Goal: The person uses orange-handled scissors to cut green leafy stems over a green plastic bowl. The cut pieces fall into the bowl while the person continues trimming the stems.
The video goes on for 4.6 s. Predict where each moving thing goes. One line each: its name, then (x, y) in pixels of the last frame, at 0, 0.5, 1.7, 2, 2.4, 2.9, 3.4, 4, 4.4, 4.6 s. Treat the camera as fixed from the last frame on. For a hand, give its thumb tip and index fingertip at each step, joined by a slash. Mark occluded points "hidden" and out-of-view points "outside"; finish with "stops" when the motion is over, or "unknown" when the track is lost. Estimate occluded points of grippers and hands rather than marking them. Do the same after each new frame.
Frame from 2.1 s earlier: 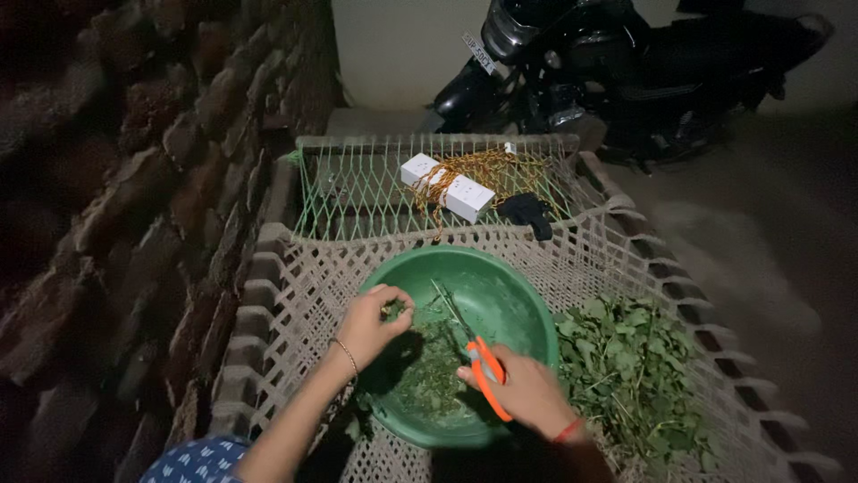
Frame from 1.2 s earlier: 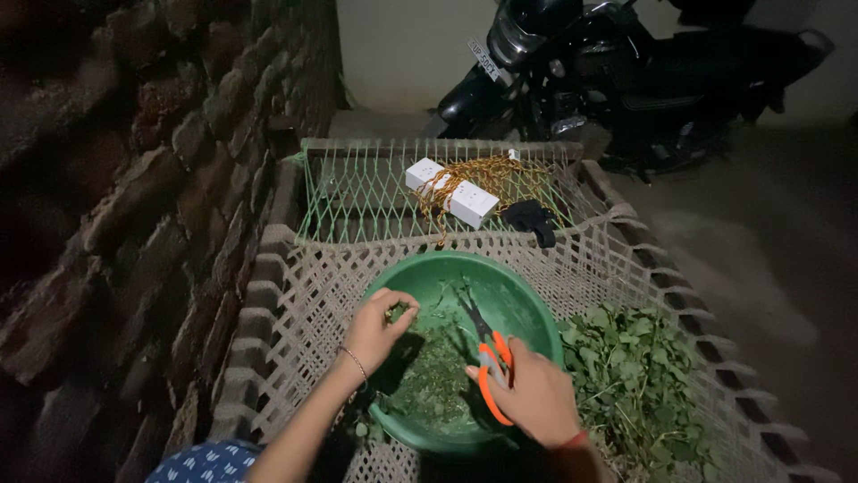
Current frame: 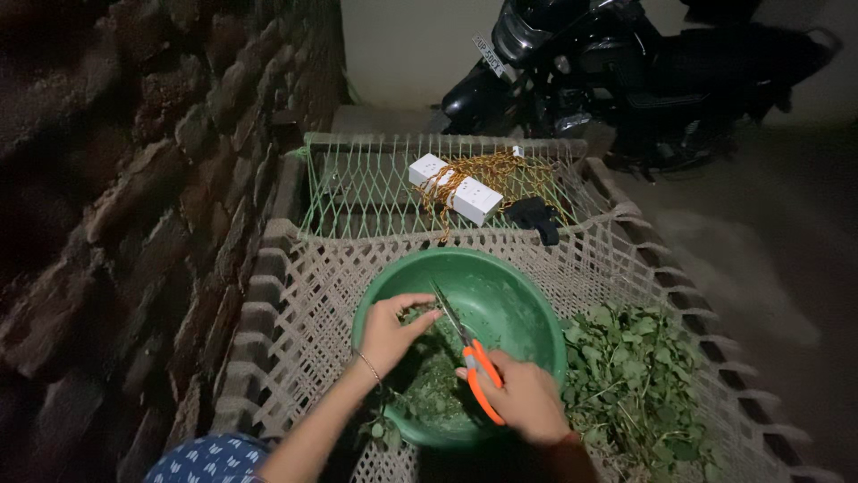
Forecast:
small bunch of leafy stems: (385, 389) (388, 387) (384, 385) (386, 385) (386, 385) (398, 377) (392, 377) stops
left hand: (435, 317)/(430, 299) (425, 309)/(427, 300) (437, 314)/(436, 281) (432, 307)/(434, 295) (429, 306)/(430, 298) (430, 313)/(438, 301) (422, 304)/(427, 301) stops
right hand: (465, 371)/(479, 361) (458, 377)/(473, 361) (468, 363)/(485, 360) (462, 365)/(478, 359) (463, 364)/(473, 355) (472, 363)/(486, 357) (477, 353)/(477, 382) (468, 359)/(466, 389) (460, 364)/(461, 394) (460, 362)/(465, 392)

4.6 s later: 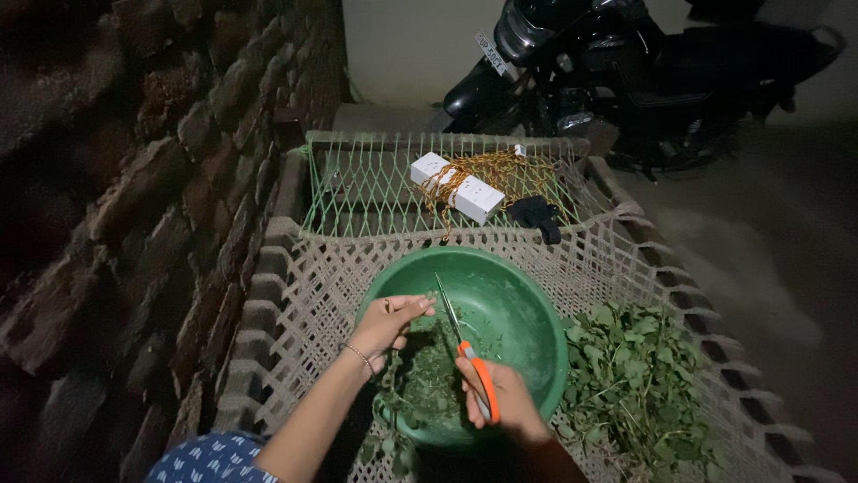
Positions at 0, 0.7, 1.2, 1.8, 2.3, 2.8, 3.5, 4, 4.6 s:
orange-handled scissors: (465, 349) (463, 355) (459, 358) (457, 358) (466, 353) (465, 353) (455, 358) (451, 368) (482, 344)
small bunch of leafy stems: (391, 376) (390, 375) (391, 378) (389, 378) (391, 375) (391, 376) (392, 377) (379, 389) (392, 357)
left hand: (424, 302)/(430, 304) (419, 302)/(425, 302) (423, 306)/(429, 303) (422, 308)/(424, 302) (420, 306)/(426, 297) (423, 307)/(424, 297) (417, 306)/(420, 280) (412, 320)/(424, 296) (427, 318)/(431, 309)
right hand: (462, 361)/(466, 391) (459, 372)/(465, 387) (451, 376)/(469, 364) (448, 384)/(462, 365) (460, 374)/(471, 360) (465, 369)/(470, 357) (453, 382)/(482, 374) (441, 394)/(469, 380) (477, 355)/(477, 380)

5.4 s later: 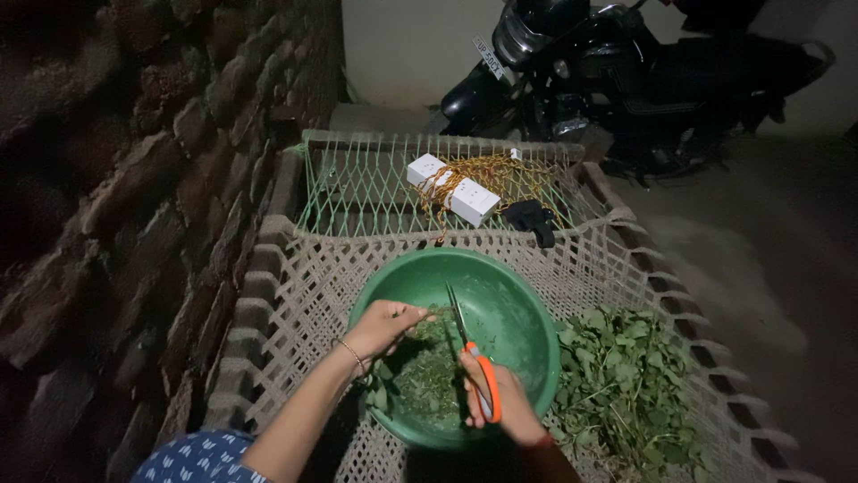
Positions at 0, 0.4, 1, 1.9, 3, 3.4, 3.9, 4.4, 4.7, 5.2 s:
orange-handled scissors: (471, 350) (469, 353) (465, 350) (465, 352) (455, 357) (460, 354) (457, 359) stops
left hand: (421, 311)/(433, 320) (420, 309)/(423, 325) (422, 313)/(422, 329) (424, 313)/(433, 323) (425, 314)/(435, 329) (418, 308)/(425, 323) (428, 317)/(430, 337) (432, 320)/(431, 343) (436, 325)/(436, 343) (430, 320)/(430, 336)
right hand: (467, 357)/(469, 391) (471, 355)/(458, 386) (460, 359)/(465, 390) (459, 365)/(457, 385) (447, 375)/(450, 391) (455, 367)/(458, 393) (454, 368)/(458, 403) (455, 368)/(446, 396) (450, 382)/(454, 401) (452, 368)/(458, 399)

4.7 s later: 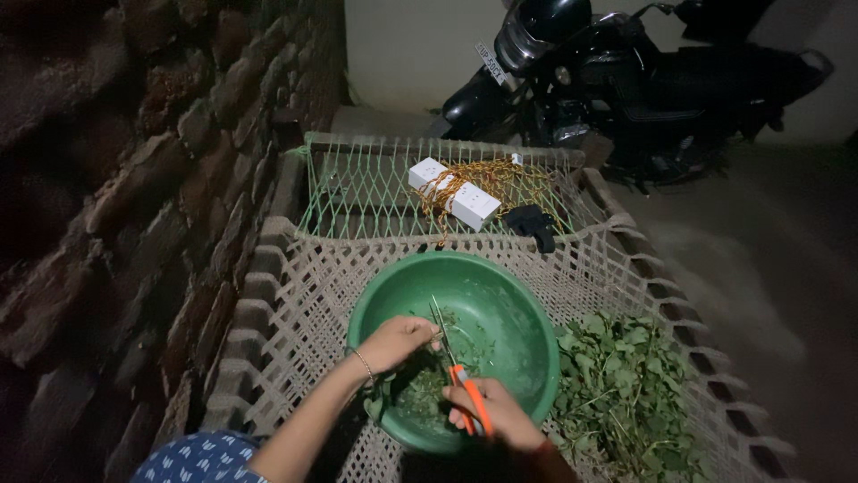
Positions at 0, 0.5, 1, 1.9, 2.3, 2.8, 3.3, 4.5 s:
small bunch of leafy stems: (386, 378) (396, 371) (395, 377) (391, 360) (390, 384) (399, 373) (398, 375) (408, 364)
left hand: (435, 329)/(436, 347) (430, 324)/(430, 340) (432, 330)/(431, 351) (420, 315)/(413, 334) (438, 334)/(430, 349) (429, 331)/(424, 348) (433, 329)/(425, 347) (427, 323)/(434, 341)
right hand: (449, 386)/(453, 406) (451, 373)/(457, 404) (450, 377)/(463, 416) (451, 382)/(462, 430) (458, 370)/(460, 411) (465, 370)/(463, 403) (452, 380)/(462, 408) (450, 383)/(472, 396)

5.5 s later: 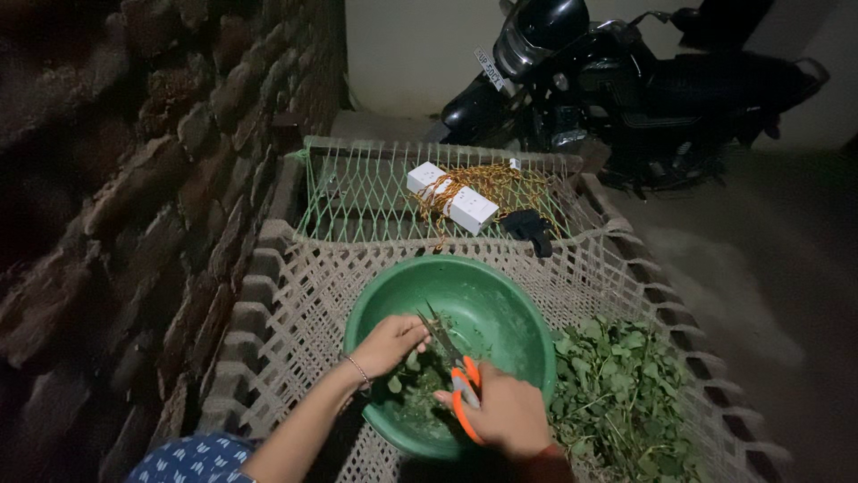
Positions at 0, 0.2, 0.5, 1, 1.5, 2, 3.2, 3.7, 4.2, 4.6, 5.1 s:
small bunch of leafy stems: (409, 362) (409, 364) (405, 349) (408, 343) (411, 341) (407, 332) (409, 338) (407, 349) (417, 338) (408, 340) (409, 340)
left hand: (424, 333)/(423, 346) (431, 337)/(424, 344) (427, 328)/(429, 323) (421, 321)/(422, 317) (433, 331)/(428, 326) (423, 323)/(425, 309) (425, 329)/(425, 320) (422, 327)/(420, 317) (425, 325)/(426, 318) (421, 317)/(423, 313) (426, 323)/(428, 319)
right hand: (441, 393)/(479, 384) (448, 384)/(470, 385) (449, 381)/(459, 404) (450, 374)/(457, 403) (446, 374)/(449, 406) (454, 366)/(442, 392) (445, 368)/(448, 402) (436, 382)/(446, 406) (454, 364)/(456, 398) (460, 363)/(451, 388) (448, 371)/(451, 400)

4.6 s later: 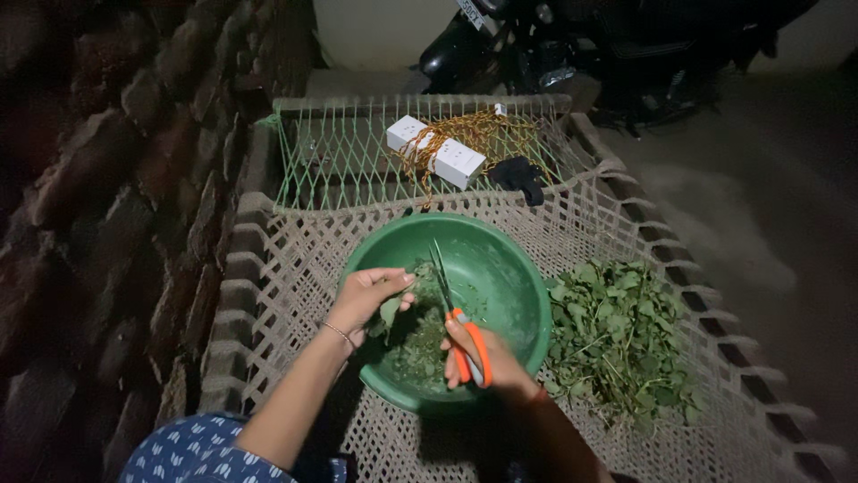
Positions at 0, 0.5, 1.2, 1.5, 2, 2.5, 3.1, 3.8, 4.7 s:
orange-handled scissors: (456, 317) (448, 320) (448, 318) (442, 326) (447, 320) (440, 326) (442, 328) (441, 321) (437, 330)
small bunch of leafy stems: (397, 303) (397, 303) (390, 301) (388, 304) (386, 305) (381, 303) (379, 301) (392, 278) (383, 293)
left hand: (408, 279)/(410, 274) (413, 284)/(416, 281) (408, 276)/(411, 268) (409, 279)/(412, 271) (403, 273)/(409, 265) (403, 275)/(407, 266) (394, 269)/(402, 258) (407, 273)/(406, 259) (394, 268)/(399, 261)
right hand: (451, 321)/(444, 347) (439, 330)/(445, 359) (441, 327)/(445, 355) (428, 339)/(441, 358) (431, 331)/(437, 349) (431, 344)/(446, 337) (430, 347)/(447, 341) (434, 335)/(437, 354) (424, 350)/(440, 332)

